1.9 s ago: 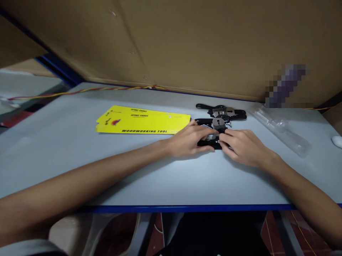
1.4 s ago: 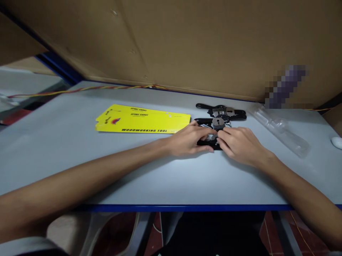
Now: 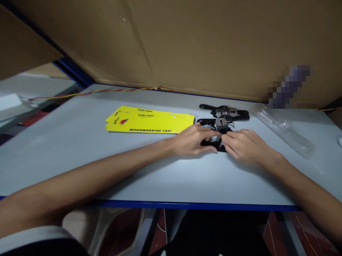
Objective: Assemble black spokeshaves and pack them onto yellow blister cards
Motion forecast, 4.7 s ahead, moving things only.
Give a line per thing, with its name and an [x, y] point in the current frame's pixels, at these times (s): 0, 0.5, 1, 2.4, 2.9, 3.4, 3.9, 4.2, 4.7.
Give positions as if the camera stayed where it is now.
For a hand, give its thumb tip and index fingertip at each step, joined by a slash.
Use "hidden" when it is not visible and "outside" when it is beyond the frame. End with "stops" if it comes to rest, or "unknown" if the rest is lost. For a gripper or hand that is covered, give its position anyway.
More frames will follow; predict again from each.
black spokeshave: [220, 145] [220, 146] [220, 146] [223, 156] stops
black spokeshave: hidden [226, 131] [226, 131] [224, 137] stops
slotted steel blade: [221, 123] [221, 123] [221, 123] [223, 127] [226, 126] [223, 133] [223, 133] [223, 133] hidden
black cap iron: hidden hidden hidden hidden hidden [221, 123] [225, 124] [221, 130] [221, 135]
left hand: [219, 150]/[221, 136] [217, 151]/[221, 135] [215, 151]/[219, 135] [211, 138]/[206, 140] [211, 130]/[211, 132] [214, 135]/[218, 124] [211, 133]/[208, 135] [208, 133]/[199, 142] [211, 139]/[217, 136]
right hand: [226, 143]/[227, 146] [224, 148]/[226, 147] [226, 147]/[224, 145] [224, 126]/[231, 126] [225, 124]/[232, 126] [233, 122]/[233, 122] [231, 129]/[234, 128] [226, 131]/[232, 131] [224, 138]/[233, 132]

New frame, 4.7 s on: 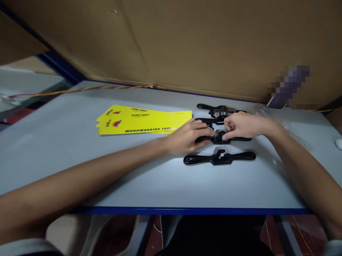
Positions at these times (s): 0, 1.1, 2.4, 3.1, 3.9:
right hand: [222, 139]/[232, 133] [222, 134]/[226, 138] [227, 136]/[225, 142] [227, 133]/[231, 140] [222, 133]/[224, 137]

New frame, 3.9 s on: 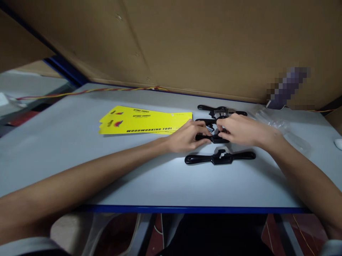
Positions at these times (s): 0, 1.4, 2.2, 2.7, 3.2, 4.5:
right hand: [222, 133]/[225, 137] [226, 133]/[229, 140] [226, 134]/[229, 140] [223, 135]/[222, 142] [225, 133]/[224, 139] [226, 136]/[233, 144]

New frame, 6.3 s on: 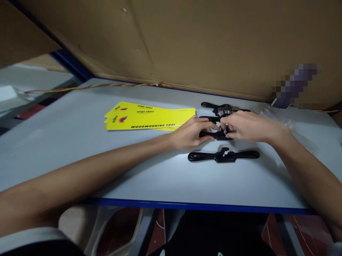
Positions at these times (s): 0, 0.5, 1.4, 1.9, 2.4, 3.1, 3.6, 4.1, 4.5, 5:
black spokeshave: [220, 119] [220, 119] [227, 119] [226, 122] [226, 126] [225, 125] [225, 124] [226, 125] stops
slotted steel blade: [225, 112] [225, 112] [225, 112] hidden hidden [219, 122] [220, 119] [225, 119] [225, 120] hidden
small silver thumb screw: [225, 132] [224, 134] [223, 139] stops
left hand: [213, 137]/[217, 132] [213, 136]/[216, 127] [204, 126]/[212, 123] [209, 130]/[213, 128] [212, 132]/[210, 126] [214, 122]/[208, 123] [217, 118]/[211, 119] [224, 126]/[216, 121] [222, 127]/[222, 120] [222, 125]/[220, 121]
right hand: [228, 134]/[225, 132] [227, 130]/[228, 132] [231, 116]/[225, 113] [225, 118]/[227, 116] [228, 112]/[233, 112] [225, 124]/[221, 122] [227, 119]/[218, 115] [232, 123]/[228, 123] [233, 119]/[234, 122] [231, 121]/[230, 125]

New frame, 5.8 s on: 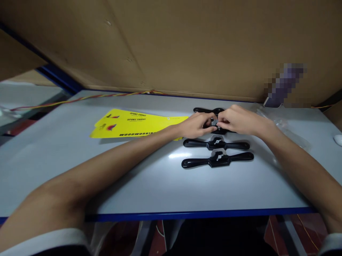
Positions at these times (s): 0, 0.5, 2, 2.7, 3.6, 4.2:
right hand: [220, 123]/[225, 130] [221, 125]/[225, 131] [224, 123]/[224, 127] [226, 127]/[220, 129] [222, 120]/[219, 123] [220, 124]/[217, 127]

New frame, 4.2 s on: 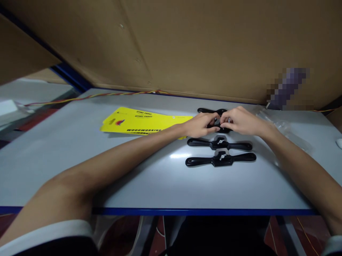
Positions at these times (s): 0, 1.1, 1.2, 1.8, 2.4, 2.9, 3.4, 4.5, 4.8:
right hand: [223, 125]/[220, 127] [224, 124]/[221, 127] [226, 124]/[224, 129] [222, 121]/[220, 121] [218, 127]/[215, 121] [223, 123]/[226, 127] [224, 127]/[224, 130] [224, 126]/[223, 121] [223, 126]/[223, 120]

